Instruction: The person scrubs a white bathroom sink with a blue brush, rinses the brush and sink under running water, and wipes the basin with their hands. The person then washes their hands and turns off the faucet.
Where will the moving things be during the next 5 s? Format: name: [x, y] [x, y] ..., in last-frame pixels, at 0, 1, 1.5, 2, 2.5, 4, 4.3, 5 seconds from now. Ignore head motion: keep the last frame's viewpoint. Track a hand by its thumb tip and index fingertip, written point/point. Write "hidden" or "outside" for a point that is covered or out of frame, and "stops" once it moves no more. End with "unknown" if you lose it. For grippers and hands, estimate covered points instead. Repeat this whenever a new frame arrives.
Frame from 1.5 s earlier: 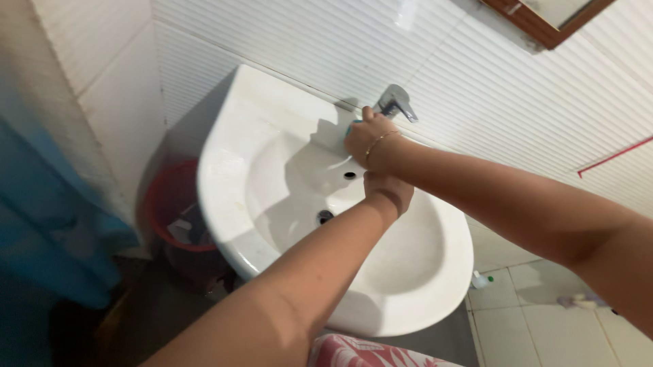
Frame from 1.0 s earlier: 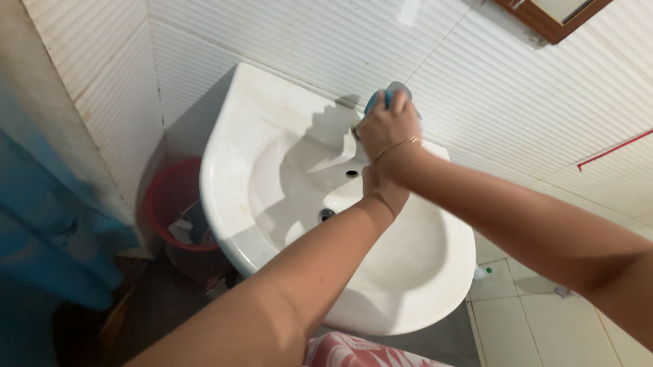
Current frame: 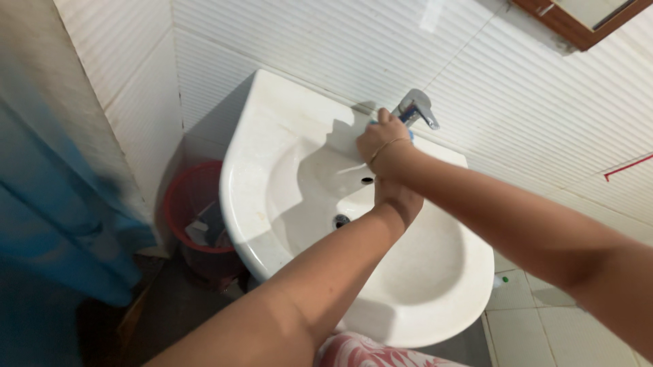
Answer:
blue scrub brush: [388, 128] [427, 117] [442, 118] [440, 103] [410, 144] [414, 151] [412, 153] [417, 164]
left hand: [413, 179]/[409, 168] [405, 147]/[384, 120] [375, 97]/[405, 108] [367, 96]/[393, 110] [364, 149]/[383, 156] [344, 147]/[384, 158] [366, 149]/[384, 151] [351, 144]/[390, 149]
right hand: [367, 153]/[369, 151] [440, 123]/[438, 100] [447, 130]/[434, 104] [445, 122]/[435, 94] [412, 165]/[400, 140] [425, 179]/[415, 151] [416, 181]/[411, 153] [430, 180]/[414, 155]

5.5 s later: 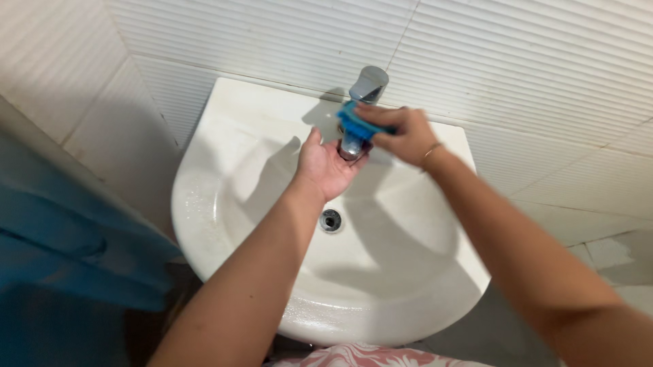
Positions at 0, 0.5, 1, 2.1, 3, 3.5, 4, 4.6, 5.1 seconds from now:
blue scrub brush: [363, 123] [384, 155] [379, 162] [373, 166] [382, 170] [396, 248] [290, 260] [289, 258] [271, 239]
left hand: [315, 126]/[361, 132] [354, 129]/[346, 119] [354, 129]/[347, 121] [360, 132]/[337, 129] [356, 135]/[326, 130] [351, 159]/[349, 150] [257, 221]/[253, 223] [236, 202]/[231, 175] [227, 195]/[223, 168]
right hand: [377, 139]/[354, 112] [387, 140]/[366, 146] [379, 147]/[363, 156] [380, 153]/[356, 167] [377, 154]/[352, 165] [382, 239]/[382, 228] [284, 255]/[282, 237] [290, 254]/[283, 238] [271, 238]/[270, 218]

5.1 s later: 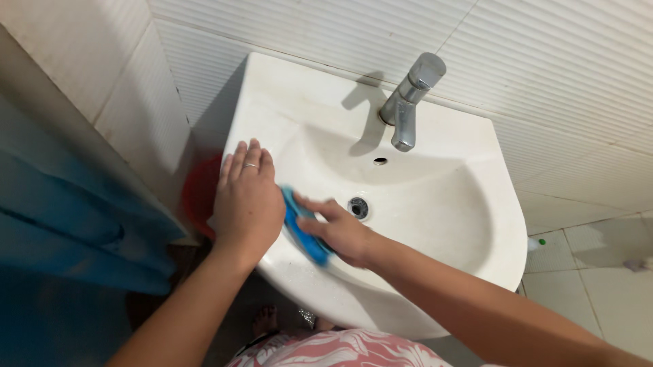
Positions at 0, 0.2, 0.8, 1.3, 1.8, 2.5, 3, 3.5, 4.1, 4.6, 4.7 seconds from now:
blue scrub brush: [304, 226] [316, 207] [317, 233] [318, 204] [329, 209] [294, 177] [332, 251] [435, 198] [423, 202] [464, 192] [447, 226]
left hand: [272, 179]/[265, 150] [268, 176]/[263, 149] [268, 174]/[259, 146] [267, 174]/[261, 148] [276, 173]/[264, 152] [282, 165]/[263, 153] [284, 164]/[263, 151] [272, 190]/[263, 143] [285, 194]/[267, 142] stops
right hand: [308, 225]/[301, 203] [309, 205]/[316, 174] [315, 230]/[312, 205] [312, 188]/[326, 172] [328, 196]/[342, 188] [280, 163]/[300, 143] [319, 242]/[313, 220] [435, 220]/[421, 191] [419, 220]/[413, 192] [465, 217]/[448, 187] [462, 247]/[435, 218]

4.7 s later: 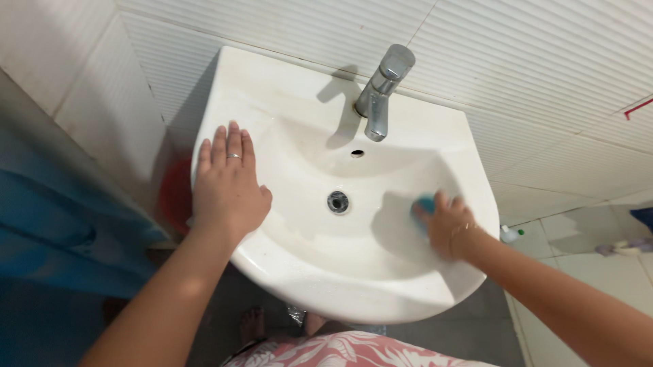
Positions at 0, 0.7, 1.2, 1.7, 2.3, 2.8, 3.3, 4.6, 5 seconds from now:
blue scrub brush: [428, 215] [397, 268] [400, 178] [384, 176] [312, 136] [389, 159] [325, 143] [463, 129] [452, 136]
left hand: [265, 185]/[245, 130] [265, 184]/[245, 131] [268, 186]/[247, 132] [264, 185]/[246, 132] [265, 183]/[244, 130] [264, 184]/[246, 131] [265, 182]/[249, 129] [338, 116]/[335, 93] [322, 120]/[319, 92]
right hand: [444, 234]/[417, 208] [405, 270]/[382, 252] [401, 189]/[370, 187] [380, 187]/[354, 191] [322, 153]/[286, 137] [393, 173]/[358, 169] [337, 162]/[304, 147] [460, 126]/[463, 111] [447, 143]/[449, 124]

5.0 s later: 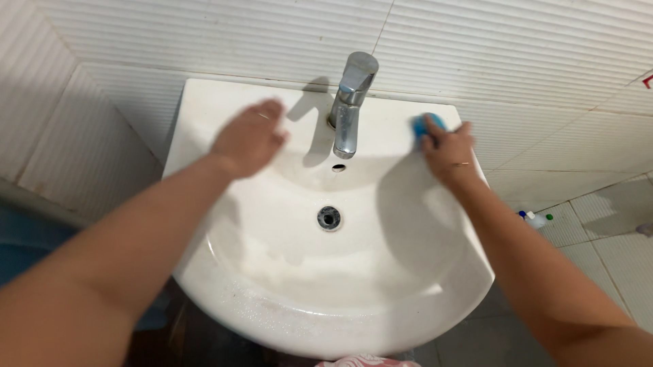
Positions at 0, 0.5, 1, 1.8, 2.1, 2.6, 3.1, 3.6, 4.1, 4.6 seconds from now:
blue scrub brush: [431, 129] [385, 118] [377, 121] [419, 103] [425, 103] [469, 130] [477, 149] [472, 151] [409, 296] [203, 177]
left hand: [283, 137]/[278, 108] [285, 128]/[278, 109] [256, 117]/[241, 91] [257, 119]/[242, 94] [256, 117]/[243, 92] [257, 118]/[243, 93] [257, 118]/[244, 94] [244, 159]/[230, 119] [218, 205]/[177, 164] [126, 210]/[150, 190]
right hand: [426, 139]/[426, 117] [383, 133]/[379, 112] [374, 137]/[370, 115] [408, 112]/[414, 89] [417, 112]/[413, 89] [458, 138]/[455, 116] [468, 159]/[466, 134] [463, 164]/[459, 142] [416, 325]/[385, 293] [205, 197]/[173, 170]

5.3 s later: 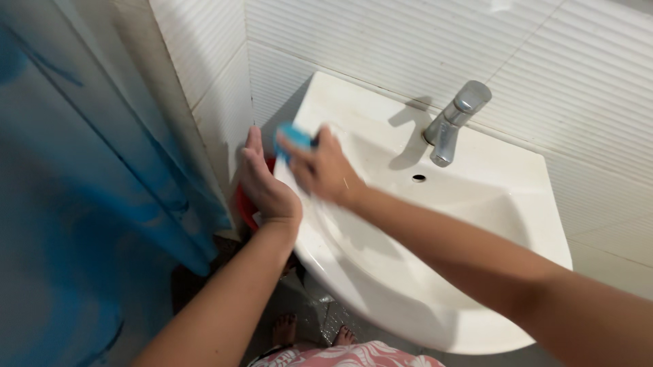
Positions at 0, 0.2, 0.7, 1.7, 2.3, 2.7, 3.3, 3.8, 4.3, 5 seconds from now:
blue scrub brush: [298, 143] [317, 151] [329, 243] [355, 92] [410, 111] [331, 76] [372, 120] [335, 150] [338, 209] [407, 279]
left hand: [246, 153]/[255, 129] [248, 156]/[258, 135] [236, 163]/[255, 150] [304, 173]/[297, 139] [305, 168]/[300, 135] [307, 165]/[301, 131] [313, 159]/[303, 131] [290, 149]/[287, 128] [295, 147]/[292, 141] [323, 165]/[296, 126]
right hand: [297, 169]/[283, 141] [318, 171]/[299, 147] [339, 265]/[309, 242] [349, 103]/[347, 82] [393, 120]/[399, 102] [328, 97]/[332, 74] [368, 129]/[385, 112] [332, 177]/[333, 144] [340, 204]/[350, 191] [397, 271]/[384, 253]

